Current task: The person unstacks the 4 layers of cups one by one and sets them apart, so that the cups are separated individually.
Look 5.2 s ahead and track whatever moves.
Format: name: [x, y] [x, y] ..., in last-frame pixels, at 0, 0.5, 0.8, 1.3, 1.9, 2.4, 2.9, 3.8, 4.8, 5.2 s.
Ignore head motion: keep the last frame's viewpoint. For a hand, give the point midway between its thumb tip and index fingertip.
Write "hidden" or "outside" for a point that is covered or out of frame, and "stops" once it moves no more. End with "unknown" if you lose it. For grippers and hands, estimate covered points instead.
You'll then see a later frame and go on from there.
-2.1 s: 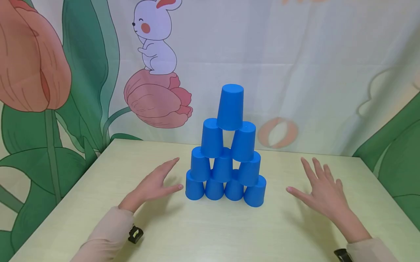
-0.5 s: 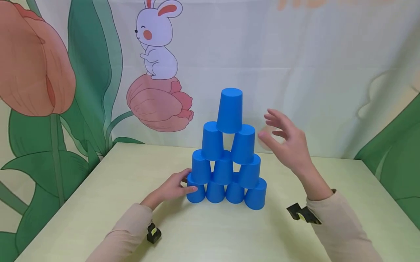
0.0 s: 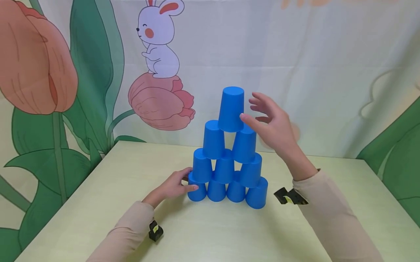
blue plastic cup: [232, 109] [231, 109] [231, 109] [238, 109] [256, 117] [274, 130] [292, 144] [298, 164] [301, 179] [300, 182]
right hand: [244, 106] [235, 101] [229, 102] [234, 103] [251, 110] [268, 122] [285, 136] [291, 154] [293, 168] [292, 171]

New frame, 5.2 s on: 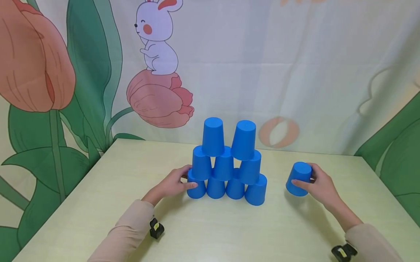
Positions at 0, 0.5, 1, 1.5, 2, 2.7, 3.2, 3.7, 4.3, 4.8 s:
blue plastic cup: [299, 179] [296, 184] [297, 187] stops
right hand: [291, 168] [288, 173] [289, 177] [293, 168] [289, 157] [277, 148] [264, 142] [255, 136] [245, 134] [243, 135]

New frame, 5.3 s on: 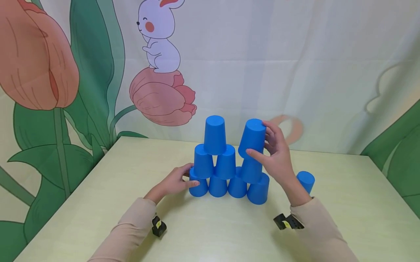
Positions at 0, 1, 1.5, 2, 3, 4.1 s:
blue plastic cup: [253, 139] [273, 146] [292, 152] [306, 157] [326, 169] [334, 178]
right hand: [251, 135] [271, 141] [289, 145] [303, 150] [322, 163] [328, 167]

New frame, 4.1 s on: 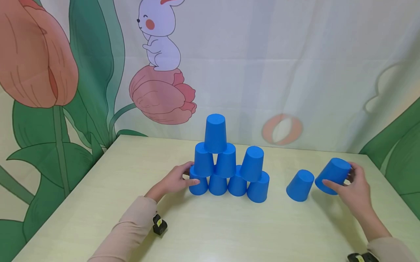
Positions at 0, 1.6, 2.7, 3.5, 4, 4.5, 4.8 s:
blue plastic cup: [333, 176] [329, 193] stops
right hand: [328, 166] [317, 168] [306, 152] [289, 146] [281, 141] [266, 134] [257, 132]

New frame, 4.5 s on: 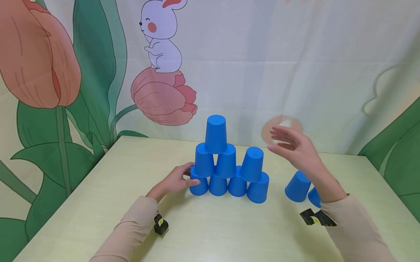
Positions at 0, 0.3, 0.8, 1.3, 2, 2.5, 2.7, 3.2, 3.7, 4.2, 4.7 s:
blue plastic cup: [216, 134] [216, 134] [216, 134] [216, 134] [216, 134] [216, 134] [216, 134] [217, 134] [226, 136] [237, 136] [248, 139]
right hand: [266, 135] [257, 133] [244, 131] [236, 130] [226, 129] [218, 128] [215, 128] [215, 129] [224, 130] [234, 130] [245, 133]

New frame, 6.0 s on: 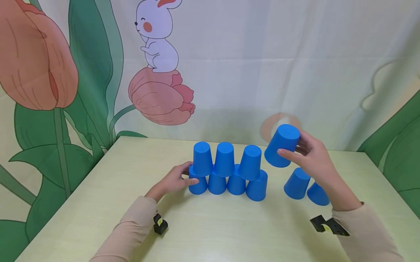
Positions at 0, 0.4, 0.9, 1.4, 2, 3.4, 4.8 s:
blue plastic cup: [282, 146] [295, 150] [309, 154] [325, 158] [341, 165] [356, 185] [348, 195]
right hand: [277, 139] [289, 142] [304, 146] [319, 150] [334, 156] [347, 174] [345, 167]

